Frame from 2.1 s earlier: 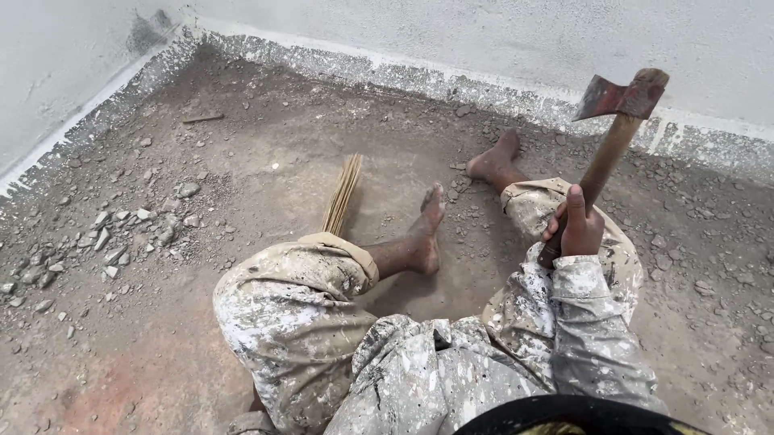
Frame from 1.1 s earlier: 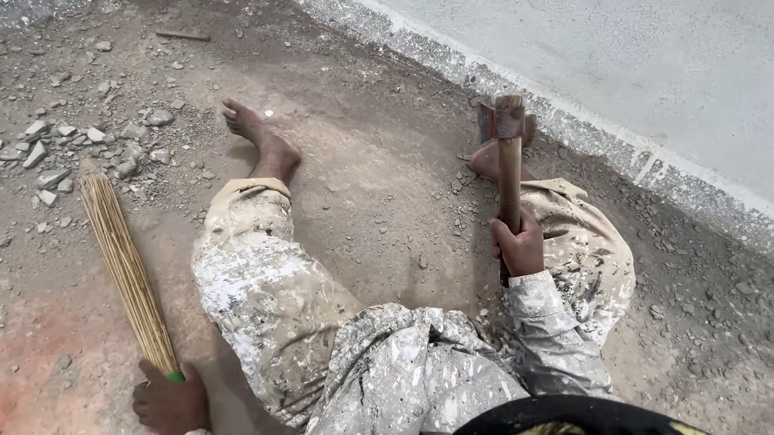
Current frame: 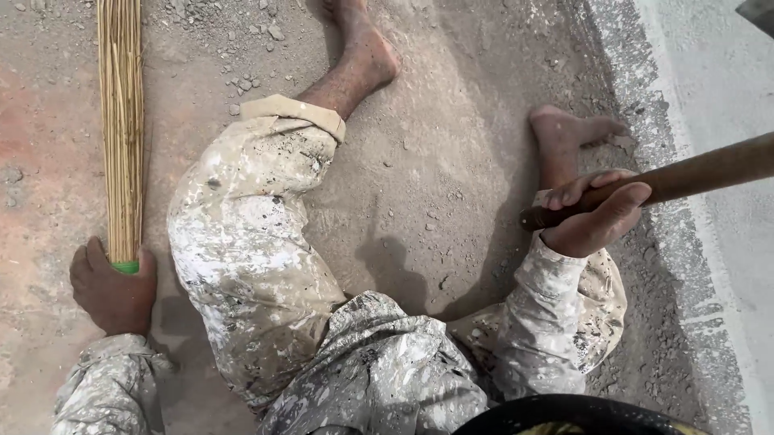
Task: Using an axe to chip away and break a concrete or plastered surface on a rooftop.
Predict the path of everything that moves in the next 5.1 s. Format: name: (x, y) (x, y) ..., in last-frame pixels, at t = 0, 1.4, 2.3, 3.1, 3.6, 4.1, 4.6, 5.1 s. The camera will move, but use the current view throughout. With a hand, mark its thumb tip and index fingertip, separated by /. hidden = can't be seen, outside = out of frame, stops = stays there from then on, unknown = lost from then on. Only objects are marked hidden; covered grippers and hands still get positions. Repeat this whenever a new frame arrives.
red-headed axe with wooden handle: (701, 173) (576, 154) (436, 156) (622, 139) (490, 152) (454, 189) (528, 186) (743, 202)
straw hand broom with green band: (121, 133) (105, 145) (104, 125) (96, 122) (111, 122) (131, 132) (138, 164) (138, 170)
left hand: (146, 256)/(98, 248) (140, 272)/(88, 273) (137, 261)/(89, 261) (129, 262)/(83, 261) (138, 261)/(95, 260) (148, 268)/(111, 261) (152, 266)/(119, 258) (150, 262)/(118, 253)
right hand: (631, 197)/(588, 186) (521, 181)/(491, 189) (435, 181)/(426, 206) (571, 178)/(533, 184) (477, 179)/(462, 202) (443, 208)/(437, 228) (494, 211)/(475, 225) (636, 214)/(583, 204)

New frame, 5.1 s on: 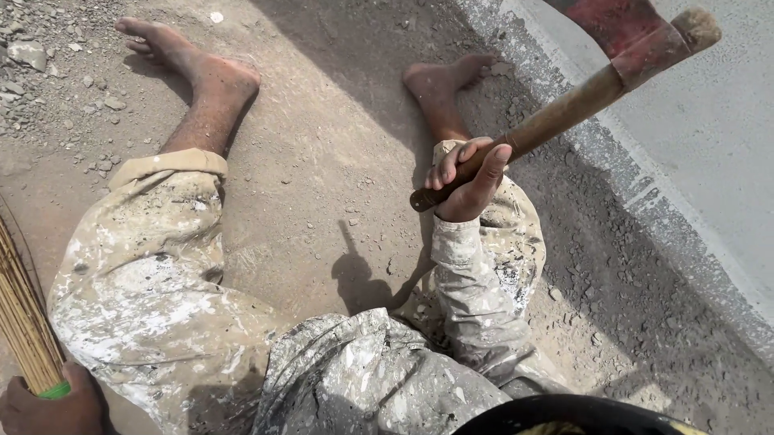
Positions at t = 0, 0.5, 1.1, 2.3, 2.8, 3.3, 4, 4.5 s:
red-headed axe with wooden handle: (568, 109) (452, 110) (421, 119) (384, 151) (406, 142) (622, 100) (581, 112) (500, 87)
straw hand broom with green band: (12, 296) (27, 289) outside (14, 280) (14, 274) (25, 294) (11, 283) outside
left hand: (71, 384)/(27, 391) (80, 382)/(43, 389) (75, 381)/(35, 390) (78, 384)/(46, 390) (82, 383)/(42, 392) (80, 378)/(41, 384) (74, 382)/(31, 390) (76, 385)/(35, 394)
right hand: (489, 154)/(450, 160) (427, 154)/(413, 176) (407, 156)/(397, 180) (380, 174)/(379, 199) (391, 174)/(383, 191) (519, 150)/(481, 143) (490, 151)/(460, 155) (460, 142)/(442, 158)

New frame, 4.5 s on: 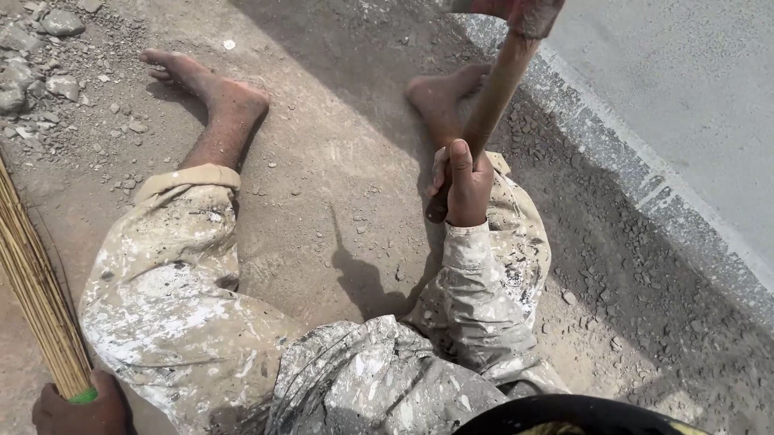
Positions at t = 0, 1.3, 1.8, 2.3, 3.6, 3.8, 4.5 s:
red-headed axe with wooden handle: (496, 94) (466, 135) (396, 180) (627, 151) (655, 93) (417, 165) (420, 173)
straw hand broom with green band: (29, 272) (44, 260) (68, 305) (89, 343) (93, 325) (92, 331) (78, 326)
right hand: (460, 146)/(444, 162) (449, 175)/(430, 195) (390, 198)/(387, 225) (525, 184)/(493, 172) (575, 142)/(524, 138) (423, 184)/(409, 204) (423, 194)/(414, 214)

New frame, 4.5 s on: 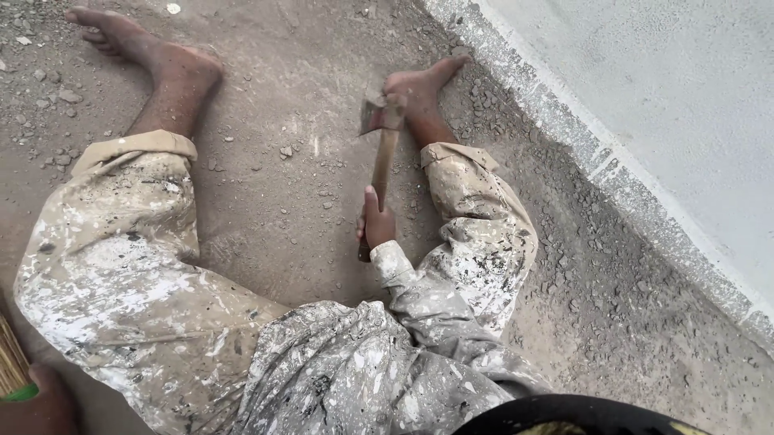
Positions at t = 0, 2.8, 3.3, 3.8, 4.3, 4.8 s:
red-headed axe with wooden handle: (383, 161) (598, 153) (595, 132) (388, 181) (535, 158) (656, 128)
straw hand broom with green band: (7, 356) hidden hidden outside (10, 344) (9, 346)
right hand: (388, 181)/(380, 203) (538, 182)/(498, 176) (565, 176)/(513, 179) (390, 208)/(383, 234) (480, 194)/(455, 204) (589, 171)/(545, 167)

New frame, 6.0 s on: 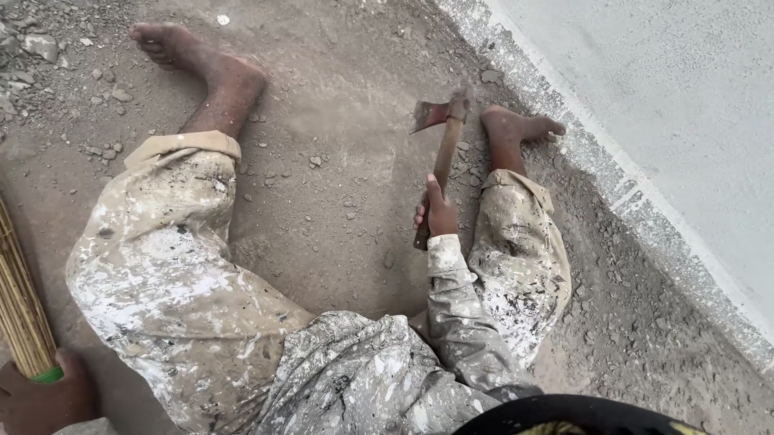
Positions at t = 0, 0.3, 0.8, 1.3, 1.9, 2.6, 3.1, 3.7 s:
red-headed axe with wooden handle: (445, 155) (713, 141) (503, 132) (424, 165) (462, 183) (633, 176) (715, 154) (637, 131)
straw hand broom with green band: (14, 290) (18, 317) (3, 271) (4, 282) (11, 285) (38, 328) (35, 317) (28, 287)
left hand: (59, 375)/(26, 383) (57, 377)/(21, 382) (55, 383)/(26, 387) (54, 382)/(24, 387) (55, 379)/(25, 385) (68, 359)/(49, 373) (71, 377)/(43, 382) (76, 381)/(39, 384)
right hand: (438, 177)/(430, 200) (636, 148)/(596, 146) (484, 158)/(468, 180) (416, 172)/(412, 193) (432, 206)/(426, 226) (528, 191)/(509, 196) (658, 190)/(606, 177) (594, 173)/(557, 175)

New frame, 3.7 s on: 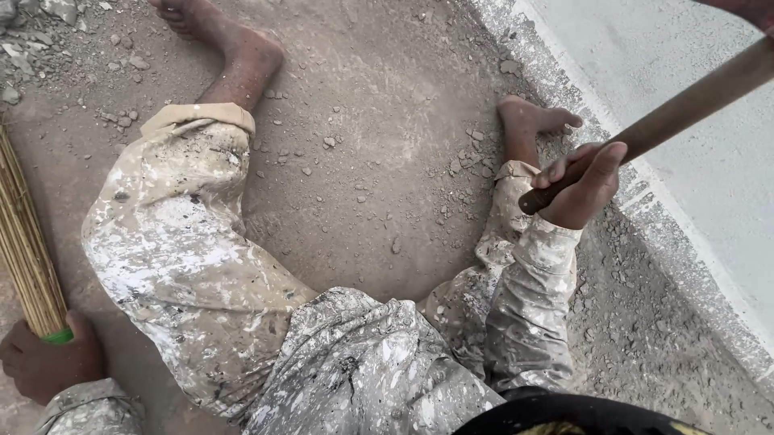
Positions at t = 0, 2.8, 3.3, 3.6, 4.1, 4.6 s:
red-headed axe with wooden handle: (671, 117) (626, 123) (484, 135) (619, 119) (573, 113) (444, 179)
straw hand broom with green band: (22, 236) (35, 273) outside (14, 234) (35, 249) (51, 269)
left hand: (71, 334)/(34, 334) (67, 331)/(35, 330) (69, 351)/(25, 356) (78, 349)/(39, 349) (83, 343)/(45, 345) (92, 339)/(58, 344)
right hand: (622, 157)/(580, 159) (553, 153)/(525, 164) (463, 169)/(450, 190) (548, 152)/(531, 158) (547, 164)/(514, 178) (429, 200)/(433, 222)

